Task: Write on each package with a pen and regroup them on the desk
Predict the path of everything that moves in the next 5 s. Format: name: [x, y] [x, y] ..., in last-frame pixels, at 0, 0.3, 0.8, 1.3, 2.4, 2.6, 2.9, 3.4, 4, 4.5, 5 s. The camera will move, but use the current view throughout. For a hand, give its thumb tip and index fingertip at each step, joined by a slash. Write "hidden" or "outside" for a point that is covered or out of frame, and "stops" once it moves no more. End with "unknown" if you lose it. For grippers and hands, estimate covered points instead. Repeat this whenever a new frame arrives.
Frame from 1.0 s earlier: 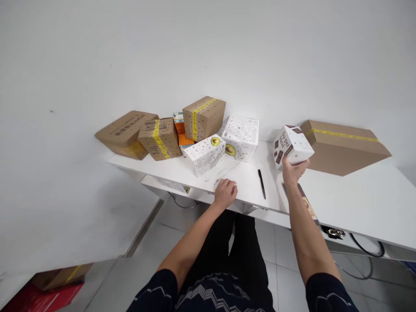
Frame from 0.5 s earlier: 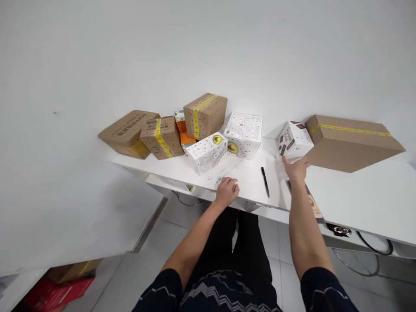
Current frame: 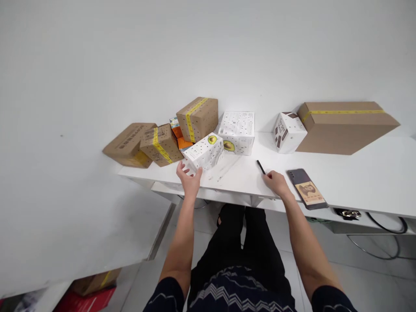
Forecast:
slim white avocado box: [203, 153] [204, 153] [244, 170] [255, 171] [257, 174] [257, 172] [256, 169] [256, 169] [258, 178] [255, 175] [255, 175]
black pen: [263, 171] [283, 166] [297, 173] [297, 178] [294, 182] [301, 182] [298, 183] [296, 184] [305, 194] [293, 179] [297, 163]
left hand: [201, 168]/[183, 161] [204, 164]/[190, 153] [232, 182]/[225, 163] [239, 181]/[234, 162] [240, 177]/[242, 172] [239, 178]/[236, 164] [236, 181]/[233, 168] [235, 180]/[233, 169] [230, 177]/[233, 173] [234, 175]/[233, 172] [234, 176]/[237, 171]
right hand: [265, 176]/[266, 179] [278, 170]/[278, 175] [287, 169]/[283, 172] [288, 169]/[284, 170] [282, 170]/[277, 170] [289, 169]/[284, 168] [289, 172]/[284, 171] [285, 172]/[281, 172] [287, 172]/[284, 174] [279, 172]/[279, 172] [284, 155]/[277, 154]

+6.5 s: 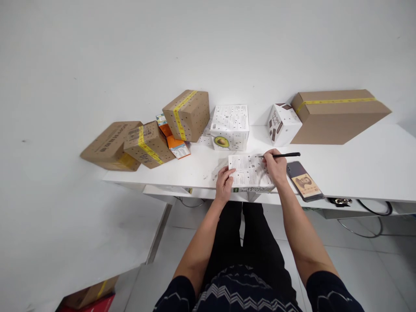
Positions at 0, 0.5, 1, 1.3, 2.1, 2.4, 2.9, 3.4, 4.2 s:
slim white avocado box: hidden [252, 173] [251, 173] [251, 173] [244, 173] [245, 173] [244, 174] [242, 173] [254, 173]
black pen: [281, 155] [275, 169] [277, 166] stops
smartphone with picture case: [304, 181] [304, 181] [302, 179] [301, 179] [258, 170] [259, 170] [261, 171] [264, 171] [313, 177]
right hand: [267, 154]/[266, 157] [274, 170]/[276, 168] [289, 177]/[302, 170] [290, 179]/[301, 172] [267, 161]/[247, 162] [268, 162]/[252, 159] [269, 163]/[251, 159] [269, 163]/[251, 160] [299, 176]/[307, 172]

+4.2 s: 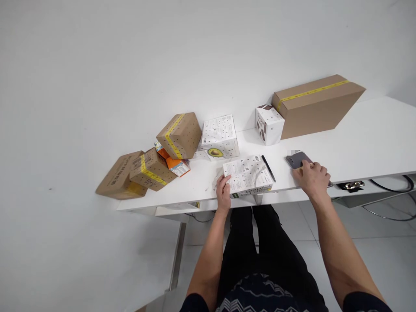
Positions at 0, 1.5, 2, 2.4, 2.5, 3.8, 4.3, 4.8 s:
slim white avocado box: [248, 175] [253, 126] stops
large white avocado box: [220, 137] [220, 137] [220, 137] [227, 161] [233, 168] [233, 164] [232, 163] [238, 169]
left hand: [227, 183]/[230, 177] [227, 181]/[228, 178] [214, 162]/[203, 154] [197, 162]/[201, 158] [202, 164]/[202, 160] [205, 183]/[207, 174] [208, 172]/[207, 163] [210, 190]/[210, 184]
right hand: [295, 169]/[302, 163] [256, 134]/[270, 123] [241, 147]/[240, 135] [230, 193]/[226, 181] [237, 194]/[233, 190] [264, 182]/[259, 172] [267, 166]/[259, 168] [270, 166]/[258, 173]

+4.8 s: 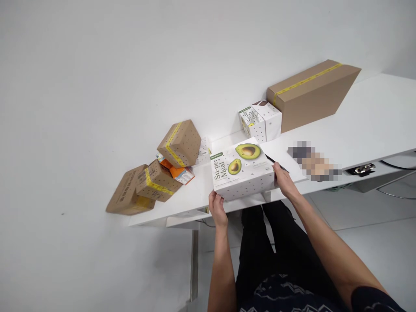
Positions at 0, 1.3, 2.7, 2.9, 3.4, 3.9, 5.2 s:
black pen: [277, 164] [259, 133] [264, 128] [287, 126] [270, 158] stops
smartphone with picture case: [312, 161] [312, 161] [312, 161] [312, 161] [312, 161] [311, 160] [233, 171]
left hand: [217, 194]/[216, 188] [247, 172]/[244, 164] stops
right hand: [274, 161]/[263, 170] [246, 140]/[246, 140] [252, 135]/[252, 140] [271, 136]/[270, 140] [279, 160]/[288, 157] [300, 162]/[312, 155] [241, 160]/[220, 164]

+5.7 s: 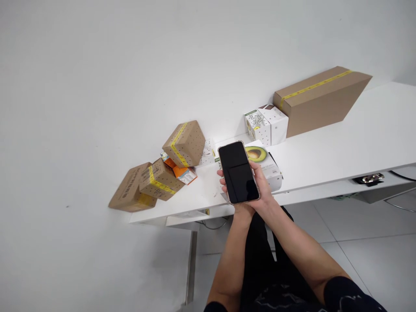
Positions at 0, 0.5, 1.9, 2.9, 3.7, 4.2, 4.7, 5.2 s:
large white avocado box: hidden [244, 171] [234, 166] hidden [237, 132] stops
dotted brown box with yellow tape: [184, 144] [184, 144] [184, 144] [184, 144] [197, 160] [231, 177] [237, 175] [243, 172]
black pen: [274, 160] [274, 160] [274, 160] [274, 160] [274, 160] [274, 160] [276, 163] [296, 165]
smartphone with picture case: [239, 172] [266, 164] [321, 165] stops
right hand: [246, 162]/[225, 164] [277, 154]/[254, 154] [260, 154]/[257, 138] [256, 176]/[253, 178] [259, 176]/[256, 176] [261, 174]/[258, 173] [278, 167]/[279, 166] [294, 155]/[285, 161]

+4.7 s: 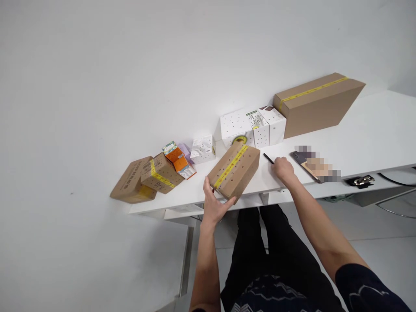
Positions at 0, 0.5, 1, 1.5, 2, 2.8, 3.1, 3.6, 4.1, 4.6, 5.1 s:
dotted brown box with yellow tape: [234, 171] [240, 168] [249, 169] [248, 166] stops
black pen: [272, 161] [289, 164] [290, 166] [291, 165] [281, 155] [261, 137] [252, 143] [250, 144] [251, 145] [306, 146] hidden
left hand: [234, 198]/[206, 176] [233, 196]/[206, 170] [218, 188]/[217, 179] [223, 182]/[223, 174] unknown
right hand: [273, 165]/[275, 164] [289, 154]/[280, 159] [283, 158]/[279, 161] [287, 155]/[279, 158] unknown

